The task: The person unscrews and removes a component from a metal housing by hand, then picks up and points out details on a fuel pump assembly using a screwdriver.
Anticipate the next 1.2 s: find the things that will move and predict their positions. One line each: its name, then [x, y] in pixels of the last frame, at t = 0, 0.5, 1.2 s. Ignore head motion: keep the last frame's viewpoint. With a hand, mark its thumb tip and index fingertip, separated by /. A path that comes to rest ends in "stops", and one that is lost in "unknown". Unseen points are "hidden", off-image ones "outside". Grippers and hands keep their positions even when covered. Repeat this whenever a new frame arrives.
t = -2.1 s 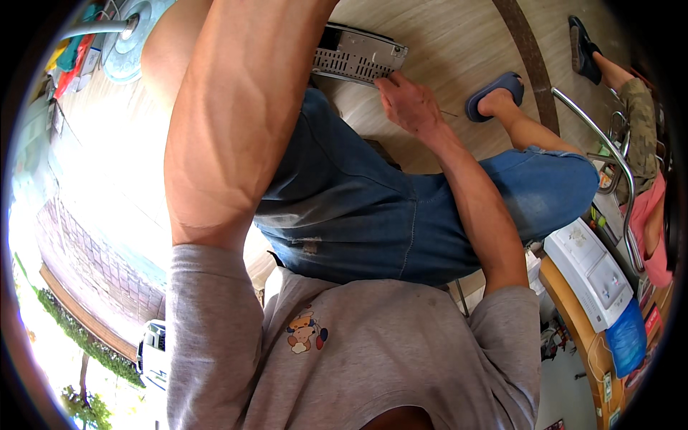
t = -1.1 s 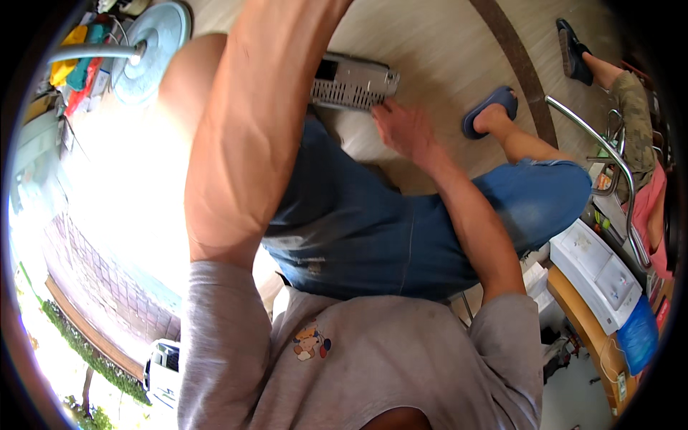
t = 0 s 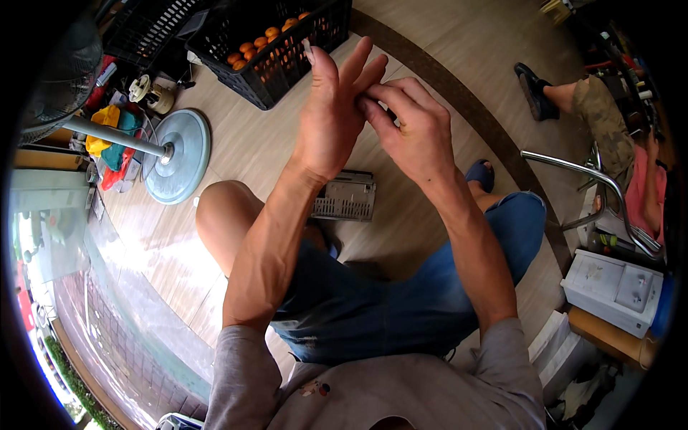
small yellow-handled screwdriver: [393, 117] [395, 120] [413, 118]
left hand: [298, 51]/[369, 49] [342, 61]/[366, 42] [350, 55]/[374, 54]
right hand: [367, 103]/[368, 91] [370, 105]/[366, 94] [384, 104]/[380, 93]

